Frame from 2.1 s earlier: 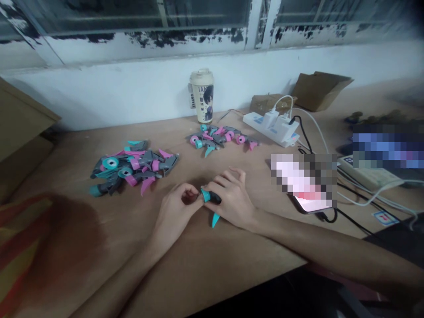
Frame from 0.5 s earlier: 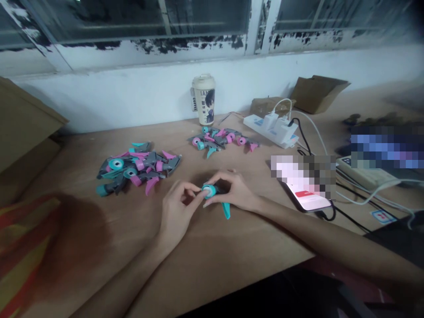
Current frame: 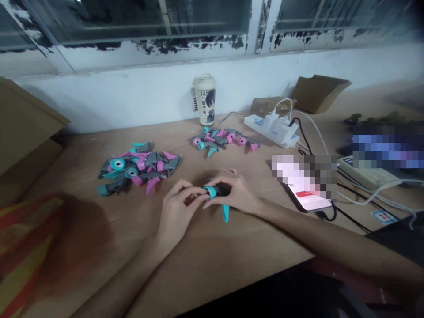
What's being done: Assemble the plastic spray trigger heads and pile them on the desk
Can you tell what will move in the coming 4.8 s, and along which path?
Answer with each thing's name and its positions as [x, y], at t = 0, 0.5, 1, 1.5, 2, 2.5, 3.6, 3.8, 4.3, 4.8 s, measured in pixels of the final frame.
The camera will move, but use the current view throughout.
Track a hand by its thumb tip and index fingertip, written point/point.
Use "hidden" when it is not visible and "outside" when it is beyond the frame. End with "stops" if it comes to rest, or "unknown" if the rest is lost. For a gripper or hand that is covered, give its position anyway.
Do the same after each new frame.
teal and gray spray trigger head: [217, 192] [217, 188] [217, 192] [217, 191] [215, 193] [208, 184] [191, 155] [164, 151] [150, 157] [175, 154]
left hand: [204, 195]/[205, 196] [206, 196]/[210, 200] [201, 190]/[206, 199] [201, 192]/[208, 193] [203, 198]/[209, 193] [193, 192]/[198, 186] [171, 177]/[187, 183] [166, 180]/[166, 175] [188, 189]/[190, 187] [188, 188]/[190, 186]
right hand: [206, 207]/[209, 190] [207, 199]/[209, 185] [205, 206]/[208, 190] [206, 203]/[208, 188] [205, 203]/[206, 188] [198, 189]/[199, 179] [172, 166]/[175, 156] [152, 157]/[153, 150] [135, 162]/[131, 156] [204, 149]/[202, 142]

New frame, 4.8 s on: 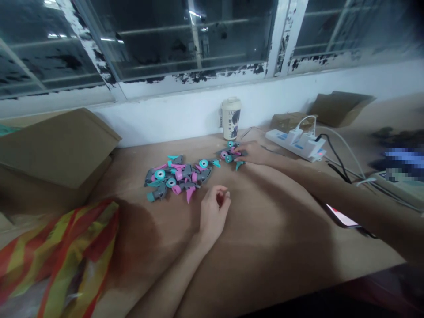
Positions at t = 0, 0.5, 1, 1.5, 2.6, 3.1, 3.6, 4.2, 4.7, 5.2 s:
teal and gray spray trigger head: [234, 158] [234, 161] [252, 199] [261, 216] [259, 214] [261, 217] [260, 215] [260, 213] [260, 213] [260, 209]
left hand: [227, 195]/[227, 192] [228, 197]/[228, 194] [239, 198]/[238, 191] [253, 212]/[252, 206] [257, 212]/[256, 203] [257, 215]/[257, 206] [259, 214]/[256, 206] [255, 209]/[254, 202] [250, 211]/[247, 216] [246, 210]/[248, 216]
right hand: [234, 159]/[232, 153] [228, 165]/[227, 158] [245, 208]/[241, 193] [253, 223]/[252, 210] [253, 221]/[249, 209] [255, 221]/[249, 211] [254, 219]/[251, 214] [255, 214]/[251, 210] [256, 211]/[250, 207] [255, 208]/[251, 205]

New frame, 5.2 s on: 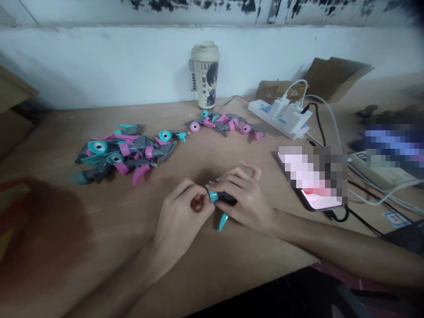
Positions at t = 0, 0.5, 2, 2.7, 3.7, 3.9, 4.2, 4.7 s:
teal and gray spray trigger head: [221, 197] [223, 189] [223, 192] [222, 189] [204, 154] [161, 133] [117, 159] hidden
left hand: [203, 199]/[204, 206] [207, 191]/[208, 200] [208, 198]/[207, 200] [209, 195]/[213, 191] [184, 179]/[188, 181] [184, 183]/[185, 185] [183, 183]/[186, 185] [187, 181]/[189, 182]
right hand: [215, 196]/[210, 192] [214, 202]/[214, 181] [211, 203]/[209, 188] [213, 201]/[213, 184] [190, 164]/[194, 151] [148, 143]/[151, 132] [97, 171]/[113, 155] outside/[94, 309]

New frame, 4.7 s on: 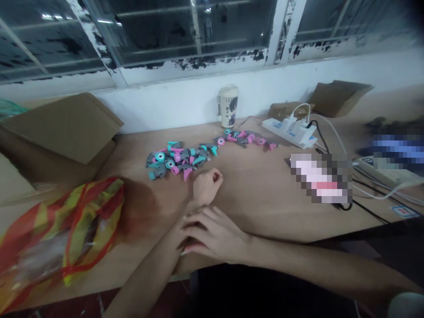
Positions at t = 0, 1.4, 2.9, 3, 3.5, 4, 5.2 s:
small pile of spray trigger heads: [247, 140] [247, 140] [242, 135] [245, 135] [249, 149] stops
left hand: [220, 177]/[220, 179] [157, 146]/[150, 144] [239, 129]/[231, 125] [241, 130]/[235, 127] [243, 145]/[238, 140] [256, 172]/[253, 161] [231, 177]/[225, 169]
right hand: [179, 263]/[180, 236] [201, 155]/[211, 141] [245, 134]/[248, 129] [242, 135]/[244, 130] [246, 151]/[247, 142] [300, 149]/[288, 144] [242, 189]/[243, 178]

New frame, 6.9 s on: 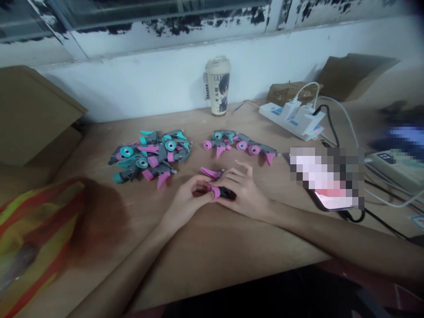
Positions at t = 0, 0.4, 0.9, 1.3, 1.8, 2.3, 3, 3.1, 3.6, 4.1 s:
pink and gray spray trigger head: [221, 193] [222, 193] [218, 192] [219, 189] [225, 177] [221, 183] [223, 186] [223, 186] [221, 186] [171, 122]
small white plastic disc: hidden hidden hidden hidden [198, 171] [215, 182] hidden hidden hidden hidden
left hand: [216, 192]/[214, 183] [219, 193]/[216, 186] [213, 193]/[212, 185] [209, 189]/[208, 191] [193, 172]/[196, 176] [208, 183]/[210, 183] [210, 189]/[211, 188] [211, 189]/[211, 190] [209, 186]/[213, 187] [198, 182]/[202, 183]
right hand: [214, 197]/[211, 188] [214, 198]/[211, 192] [212, 195]/[212, 191] [214, 190]/[213, 186] [216, 185]/[220, 175] [213, 190]/[215, 178] [215, 190]/[215, 183] [215, 190]/[215, 184] [212, 188]/[214, 183] [163, 130]/[168, 124]

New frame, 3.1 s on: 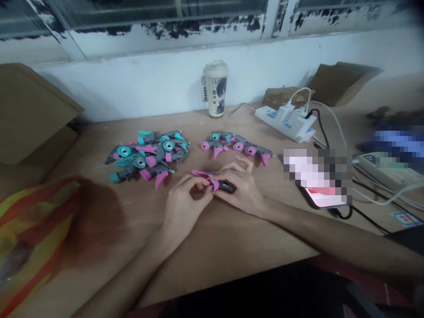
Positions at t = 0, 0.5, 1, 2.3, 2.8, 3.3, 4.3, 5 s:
pink and gray spray trigger head: [221, 185] [218, 185] [170, 122] hidden hidden hidden hidden hidden
pink and gray spray trigger head: [211, 145] [211, 145] hidden [207, 155] [226, 169] [224, 187] [223, 193] [223, 191]
left hand: [208, 188]/[209, 188] [206, 185]/[210, 186] [196, 182]/[200, 183] [202, 189]/[206, 191] [207, 183]/[207, 178] [216, 193]/[216, 191] [217, 195]/[216, 195] [213, 191]/[212, 192]
right hand: [212, 188]/[213, 183] [210, 187]/[211, 183] [162, 130]/[166, 124] [204, 160]/[200, 155] [217, 179]/[219, 164] [216, 198]/[214, 182] [215, 199]/[212, 193] [219, 190]/[216, 187]

